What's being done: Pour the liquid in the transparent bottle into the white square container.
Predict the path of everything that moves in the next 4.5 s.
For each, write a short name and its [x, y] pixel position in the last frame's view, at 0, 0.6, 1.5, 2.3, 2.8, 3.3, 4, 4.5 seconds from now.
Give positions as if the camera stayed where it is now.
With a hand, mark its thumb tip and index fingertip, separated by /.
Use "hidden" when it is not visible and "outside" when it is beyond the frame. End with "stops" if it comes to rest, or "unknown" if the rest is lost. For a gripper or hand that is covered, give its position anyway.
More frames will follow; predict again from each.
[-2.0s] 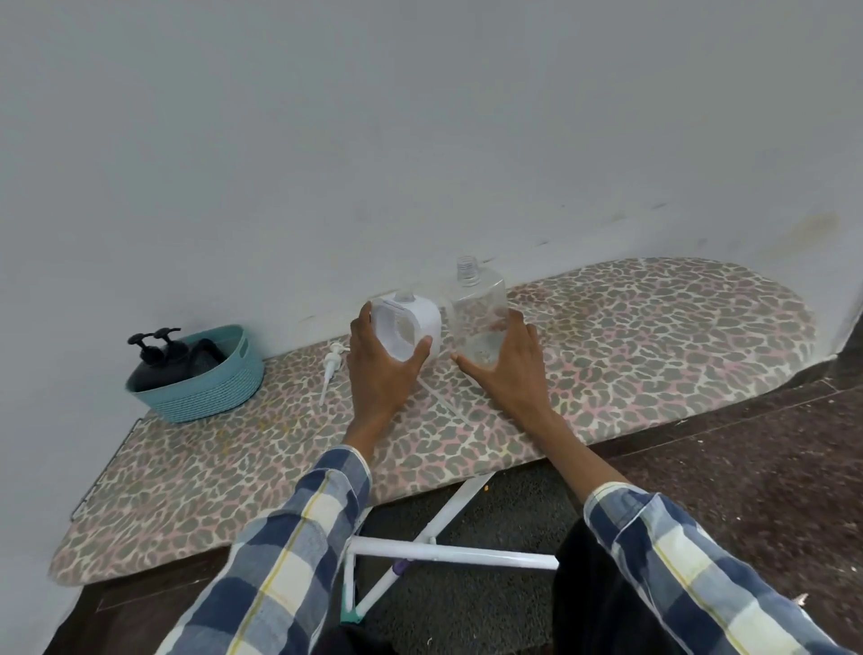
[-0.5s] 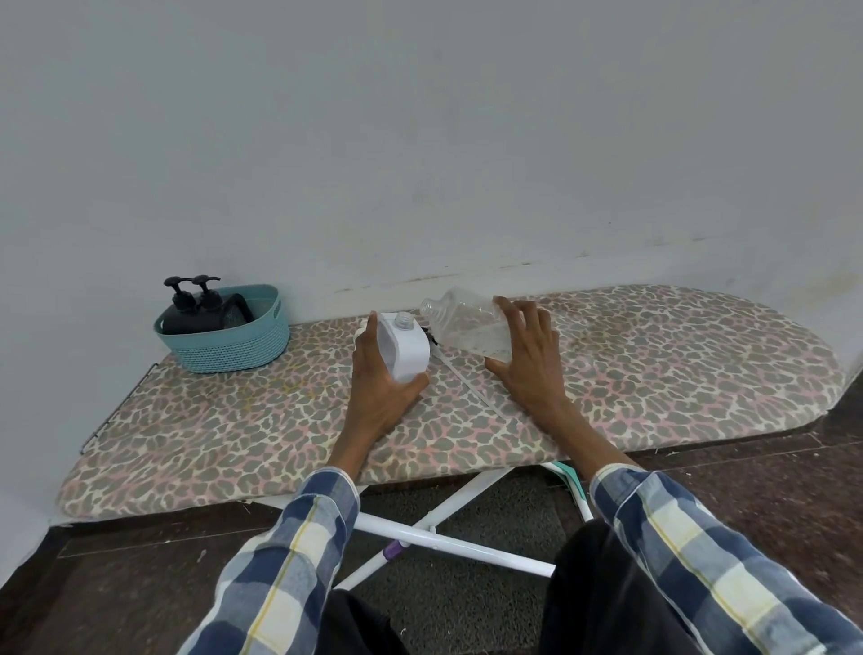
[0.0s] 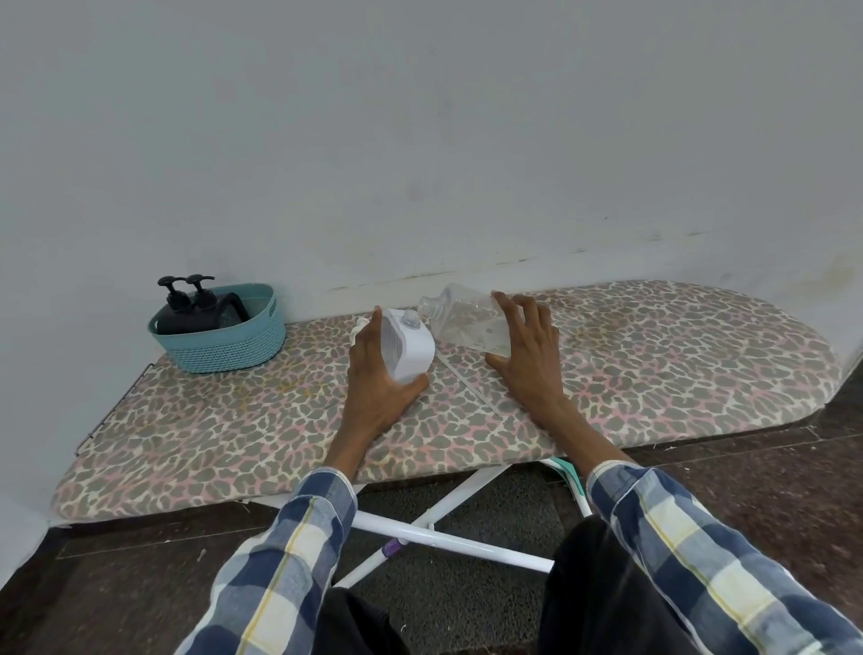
transparent plastic bottle: [471, 320] [477, 314] [480, 313] [484, 317] [488, 317] [487, 307] [486, 300] [485, 297]
left hand: [429, 377]/[377, 312] [427, 358]/[366, 330] [406, 352]/[381, 330] [394, 349]/[375, 319] stops
right hand: [485, 359]/[500, 295] [487, 354]/[508, 294] [488, 354]/[510, 295] [502, 353]/[512, 294] [505, 355]/[512, 293] [514, 342]/[508, 279] [516, 330]/[502, 267] [527, 322]/[498, 262]

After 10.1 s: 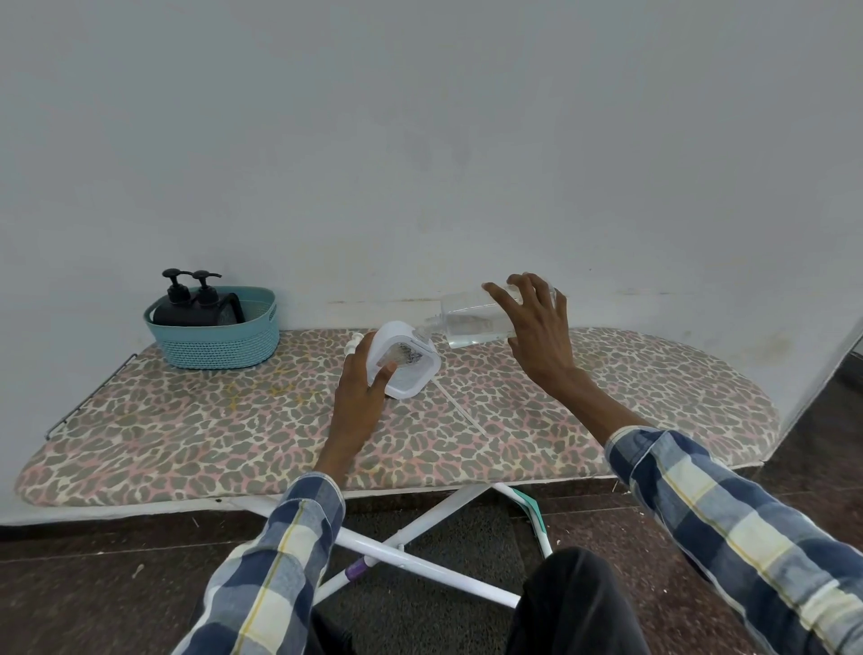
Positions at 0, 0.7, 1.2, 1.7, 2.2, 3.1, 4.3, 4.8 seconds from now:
transparent plastic bottle: [480, 317] [481, 316] [481, 316] [480, 315] [481, 315] [479, 314] [481, 323] [498, 319]
right hand: [523, 338]/[494, 286] [526, 336]/[494, 285] [526, 337]/[495, 286] [527, 337]/[494, 285] [528, 335]/[494, 285] [532, 335]/[494, 284] [520, 351]/[497, 294] [476, 358]/[520, 324]

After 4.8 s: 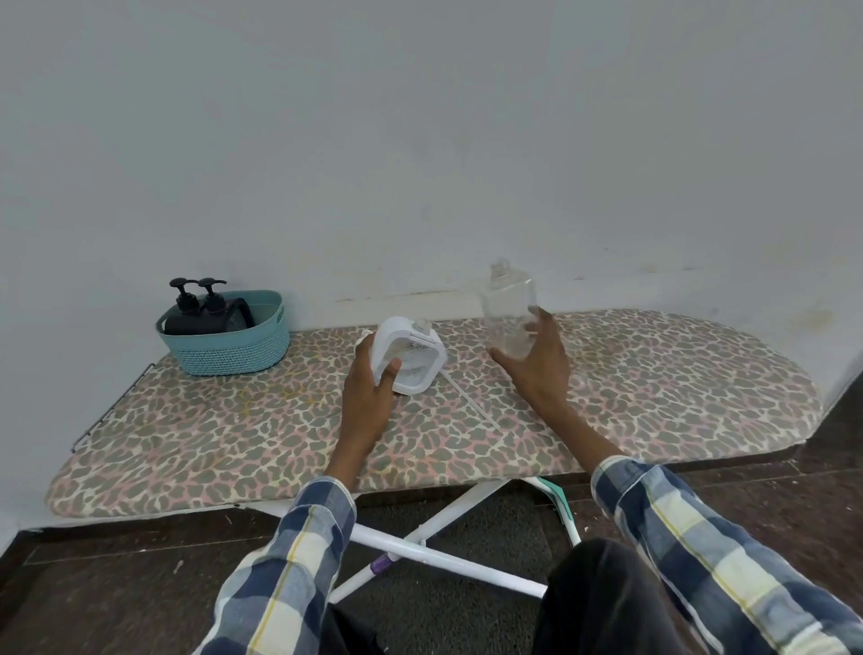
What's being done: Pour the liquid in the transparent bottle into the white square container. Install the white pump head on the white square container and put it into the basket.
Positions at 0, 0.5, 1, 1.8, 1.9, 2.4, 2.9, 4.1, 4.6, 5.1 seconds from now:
transparent plastic bottle: [508, 309] [524, 319] stops
white pump head: [363, 338] [363, 338] [363, 338] [363, 343] [364, 341] [348, 333] [337, 286] [398, 320] stops
left hand: [395, 359]/[377, 335] [397, 360]/[377, 341] [390, 359]/[384, 353] [366, 341]/[348, 332] [371, 339]/[355, 330] [347, 328]/[349, 339] [344, 293]/[352, 288] [394, 329]/[398, 315] [408, 329]/[387, 320] [382, 334]/[389, 321]
right hand: [487, 351]/[533, 313] [506, 335]/[554, 326] [418, 352]/[448, 328] [429, 352]/[442, 333] [428, 351]/[442, 332] [428, 352]/[440, 335] [422, 355]/[434, 335] [423, 350]/[435, 336] [427, 352]/[434, 336] [414, 342]/[415, 316]

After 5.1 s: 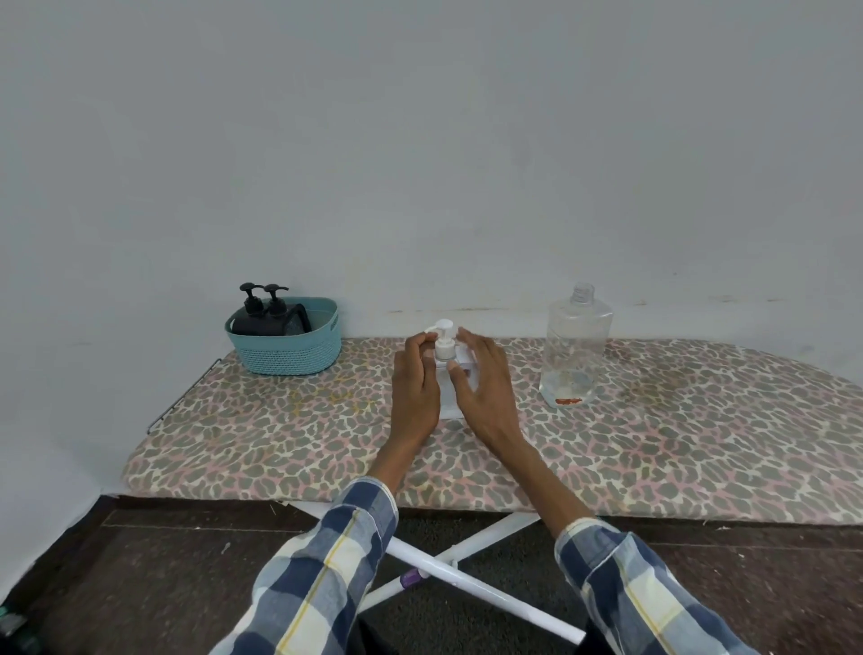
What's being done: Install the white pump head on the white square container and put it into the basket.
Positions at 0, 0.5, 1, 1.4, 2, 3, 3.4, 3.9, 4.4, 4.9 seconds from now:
white square container: [449, 382] [453, 386] [452, 386] [454, 387] [454, 390] [452, 387] [453, 389] [455, 390] [445, 385] [428, 381]
white pump head: [445, 342] [443, 336] [444, 339] [444, 342] [445, 342] [443, 342] [444, 343] [445, 344] [443, 343] [426, 337]
left hand: [426, 350]/[434, 337] [424, 353]/[435, 346] [421, 353]/[435, 342] [423, 356]/[434, 350] [425, 354]/[435, 352] [422, 356]/[432, 353] [423, 358]/[432, 352] [424, 361]/[431, 355] [424, 362]/[424, 352] [359, 372]/[355, 346]
right hand: [458, 361]/[461, 333] [439, 349]/[444, 340] [439, 353]/[440, 341] [443, 350]/[446, 344] [440, 356]/[444, 346] [438, 360]/[458, 346] [431, 351]/[456, 342] [440, 355]/[454, 350] [441, 359]/[452, 342] [407, 389]/[447, 339]

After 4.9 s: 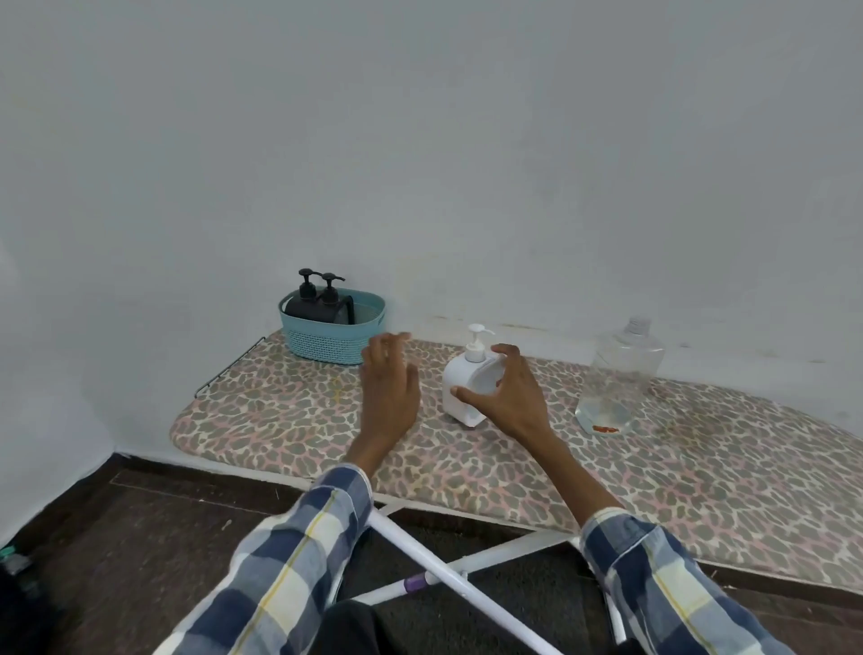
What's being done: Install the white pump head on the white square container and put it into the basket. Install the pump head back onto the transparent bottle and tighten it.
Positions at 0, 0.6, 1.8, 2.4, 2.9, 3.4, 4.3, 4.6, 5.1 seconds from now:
transparent plastic bottle: [620, 378] [620, 378] [620, 378] [620, 378] [620, 378] [616, 381] [514, 375] [514, 377] [509, 381]
white square container: [472, 386] [371, 277] [352, 313] stops
white pump head: [476, 344] [393, 245] [354, 292] stops
black pump head with long tube: hidden hidden hidden [511, 387] [527, 348] [712, 273] [661, 256] [637, 241] [527, 309]
left hand: [406, 368]/[406, 343] [352, 358]/[327, 320] [355, 363]/[325, 328] [487, 394]/[480, 374] [480, 376]/[483, 385] [624, 334]/[605, 323] [538, 360]/[519, 329] [558, 349]/[516, 327] [551, 344]/[528, 326]
right hand: [453, 391]/[495, 349] [364, 285]/[393, 251] [417, 336]/[422, 321] [508, 383]/[526, 394] [524, 328]/[528, 344] [746, 251]/[725, 267] [692, 245]/[684, 251] [663, 231]/[657, 234] [530, 313]/[530, 304]

